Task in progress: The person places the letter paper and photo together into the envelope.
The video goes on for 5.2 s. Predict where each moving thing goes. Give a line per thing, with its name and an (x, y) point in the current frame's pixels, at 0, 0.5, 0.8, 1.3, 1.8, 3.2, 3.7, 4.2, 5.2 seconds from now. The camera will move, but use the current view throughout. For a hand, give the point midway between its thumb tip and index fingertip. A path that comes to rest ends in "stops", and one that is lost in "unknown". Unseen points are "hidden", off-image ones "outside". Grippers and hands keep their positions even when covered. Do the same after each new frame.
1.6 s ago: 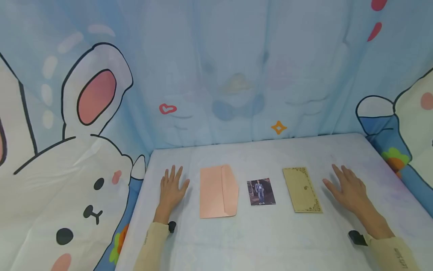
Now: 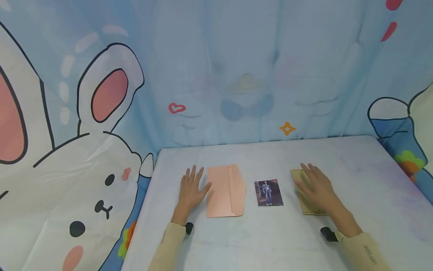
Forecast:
left hand: (219, 174) (225, 175) (228, 175) (234, 177) (240, 179) (242, 189) stops
right hand: (308, 170) (294, 173) (284, 174) (267, 179) (250, 184) (249, 190) (249, 190) (249, 190) (253, 189)

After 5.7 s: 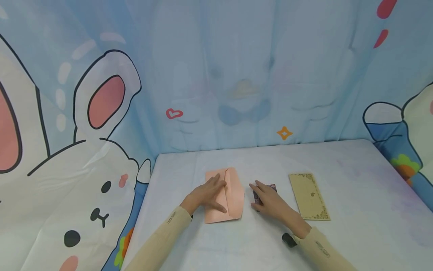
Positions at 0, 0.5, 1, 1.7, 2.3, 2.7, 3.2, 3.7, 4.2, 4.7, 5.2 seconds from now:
dark printed photo: (265, 195) (265, 195) (265, 195) (266, 197) (269, 197) (266, 194) (259, 192) (254, 192) (247, 193) (241, 194) (236, 195)
right hand: (262, 192) (274, 191) (281, 188) (283, 189) (287, 185) (285, 184) (278, 181) (272, 180) (266, 181) (260, 181) (255, 183)

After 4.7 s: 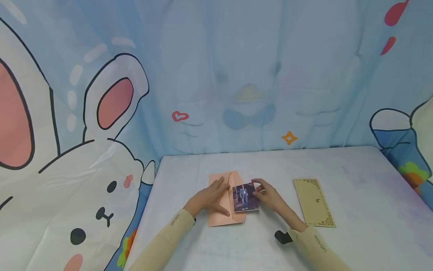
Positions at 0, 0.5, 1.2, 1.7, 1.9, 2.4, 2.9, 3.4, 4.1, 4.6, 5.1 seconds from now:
dark printed photo: (245, 197) (240, 199) (236, 200) (235, 202) (233, 202) (232, 203) (230, 201) (229, 199) hidden hidden hidden
right hand: (263, 185) (258, 187) (250, 188) (247, 190) (245, 191) (242, 192) (240, 194) (242, 195) (258, 193) (274, 194) (289, 193)

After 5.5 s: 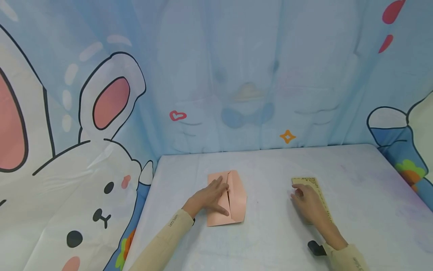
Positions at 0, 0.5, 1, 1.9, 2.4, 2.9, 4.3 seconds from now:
tan decorated letter paper: (315, 196) (315, 196) (315, 196) (313, 202) (310, 198) (302, 198) (287, 194)
right hand: (302, 188) (316, 188) (318, 189) (332, 187) (330, 185) (320, 184) (305, 179)

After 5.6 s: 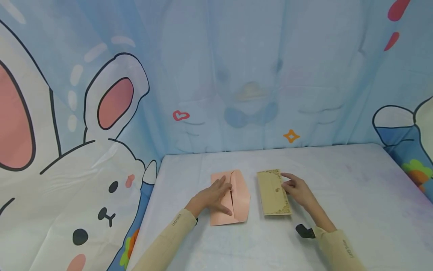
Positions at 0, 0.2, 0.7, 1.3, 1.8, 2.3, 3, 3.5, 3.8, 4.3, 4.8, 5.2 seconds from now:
tan decorated letter paper: (273, 193) (271, 193) (266, 195) (260, 194) (255, 193) (250, 194) (245, 196) (244, 195) (242, 195) (240, 197) stops
right hand: (291, 178) (289, 178) (283, 179) (278, 178) (273, 178) (269, 178) (263, 179) (260, 179) (259, 179) (254, 182) (251, 185) (248, 186)

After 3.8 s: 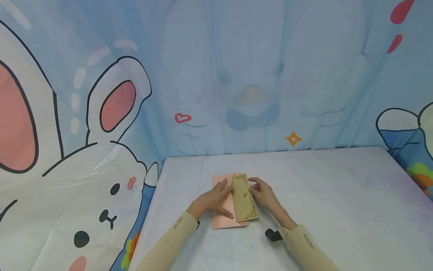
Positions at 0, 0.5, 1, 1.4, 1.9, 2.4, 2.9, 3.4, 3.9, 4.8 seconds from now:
tan decorated letter paper: (244, 198) (241, 200) (240, 201) (239, 202) (238, 203) (238, 204) (238, 206) stops
right hand: (260, 182) (256, 184) (252, 187) (250, 189) (249, 189) (248, 190) stops

